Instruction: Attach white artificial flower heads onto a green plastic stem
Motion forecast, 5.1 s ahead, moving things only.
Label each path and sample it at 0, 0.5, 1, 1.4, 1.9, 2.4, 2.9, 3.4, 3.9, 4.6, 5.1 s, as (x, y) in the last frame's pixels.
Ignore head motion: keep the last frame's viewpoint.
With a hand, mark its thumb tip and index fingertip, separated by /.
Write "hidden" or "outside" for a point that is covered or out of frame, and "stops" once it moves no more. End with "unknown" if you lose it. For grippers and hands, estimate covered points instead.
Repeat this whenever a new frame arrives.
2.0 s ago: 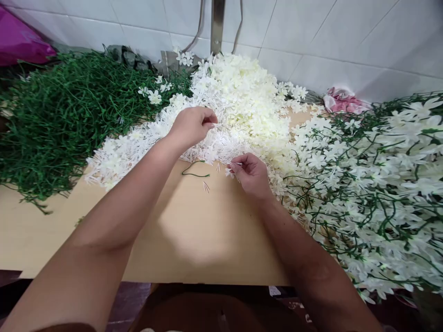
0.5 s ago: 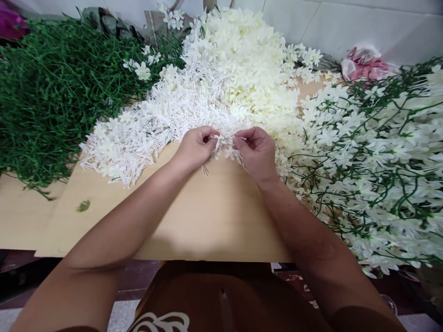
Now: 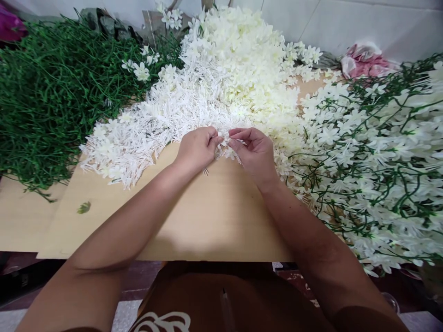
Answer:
white artificial flower head: (224, 138) (227, 140) (222, 142) (223, 147) (222, 144) (222, 144) (227, 146) (227, 145) (228, 141) (195, 186) (218, 151)
left hand: (220, 138)/(210, 147) (226, 136)/(214, 148) (221, 143)/(223, 139) (226, 149)/(224, 141) (221, 151)/(226, 132) (219, 149)/(227, 128) (223, 148)/(230, 126) (226, 143)/(223, 140) (234, 137)/(225, 141) (195, 148)/(197, 148) (199, 151)/(202, 152)
right hand: (226, 139)/(233, 140) (227, 140)/(234, 141) (242, 133)/(243, 137) (227, 145)/(229, 148) (226, 146)/(227, 148) (226, 145)/(226, 148) (230, 142)/(232, 144) (223, 142)/(233, 143) (222, 143)/(233, 137) (193, 190)/(202, 184) (216, 152)/(221, 152)

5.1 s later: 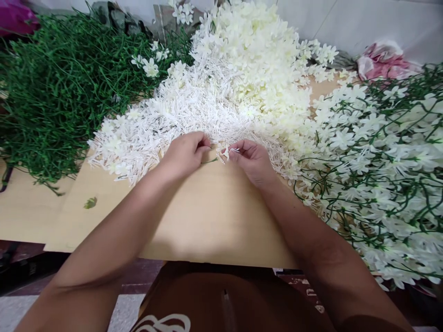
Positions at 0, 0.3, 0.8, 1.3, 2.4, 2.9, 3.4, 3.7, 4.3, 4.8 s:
green plastic stem: (209, 161) (213, 176) (207, 175) (206, 178) (205, 181) (197, 182) (186, 193) stops
white artificial flower head: (226, 152) (222, 155) (219, 155) (216, 160) (215, 163) (210, 166) (195, 179) stops
white artificial flower head: hidden hidden hidden hidden hidden hidden hidden hidden (223, 144) (224, 155)
left hand: (206, 150)/(208, 151) (219, 163)/(218, 159) (217, 159)/(218, 162) (216, 162)/(215, 165) (220, 162)/(214, 172) (219, 169)/(210, 179) (182, 158)/(182, 161) (219, 151)/(219, 150) (221, 145)/(219, 145) (232, 159)/(221, 158)
right hand: (224, 153)/(228, 152) (223, 156)/(225, 154) (220, 158)/(227, 156) (212, 163)/(225, 161) (211, 168)/(224, 164) (206, 175)/(220, 169) (220, 160)/(216, 164) (244, 150)/(244, 150) (239, 153)/(246, 151) (231, 158)/(232, 160)

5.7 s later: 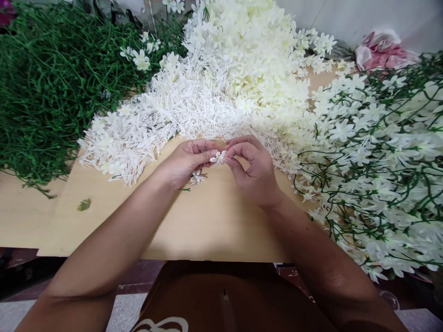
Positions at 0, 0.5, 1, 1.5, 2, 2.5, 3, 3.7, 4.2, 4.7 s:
green plastic stem: (186, 189) (186, 189) (186, 189) (206, 175) (204, 184) (204, 191) (204, 195) (204, 198) (202, 201) (202, 202)
white artificial flower head: (197, 176) (197, 176) (197, 176) (211, 187) (216, 181) (221, 189) (220, 197) (218, 203) (212, 208) (210, 207)
white artificial flower head: (219, 158) (220, 157) (227, 159) (217, 168) (219, 167) (221, 166) (222, 166) (220, 171) (220, 172) (215, 172)
left hand: (228, 155)/(222, 153) (230, 157)/(221, 152) (189, 181)/(190, 172) (208, 176)/(214, 182) (216, 169)/(215, 178) (213, 167)/(209, 180) (214, 166)/(210, 181) (219, 169)/(212, 184) stops
right hand: (227, 155)/(227, 160) (222, 157)/(221, 153) (225, 158)/(231, 159) (220, 168)/(221, 167) (220, 169)/(224, 165) (222, 167)/(226, 165) (222, 167)/(227, 165) (214, 176)/(226, 171) (214, 177)/(226, 172) (209, 178)/(224, 172)

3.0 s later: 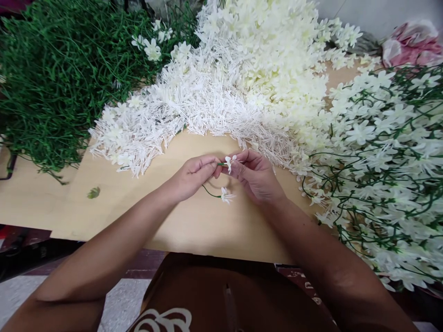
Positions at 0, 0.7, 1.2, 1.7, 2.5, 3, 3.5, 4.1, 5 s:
green plastic stem: (209, 191) (209, 194) (206, 196) (206, 197) (208, 194) (219, 197) hidden hidden hidden
white artificial flower head: (226, 195) (224, 200) (218, 206) (217, 205) (224, 202) (235, 203) hidden hidden hidden
white artificial flower head: (230, 163) (227, 168) (226, 169) (222, 168) (228, 168) (230, 175) hidden hidden hidden
left hand: (221, 163)/(215, 177) (226, 166)/(218, 181) (227, 169)/(219, 183) (227, 167)/(217, 182) (224, 167)/(221, 183) (231, 173)/(227, 184) (228, 177)/(234, 185) (220, 168)/(228, 172) (224, 124)/(216, 137)
right hand: (230, 164)/(235, 162) (220, 173)/(233, 168) (221, 174)/(233, 169) (216, 175)/(231, 169) (222, 174)/(231, 168) (226, 175)/(238, 174) unknown

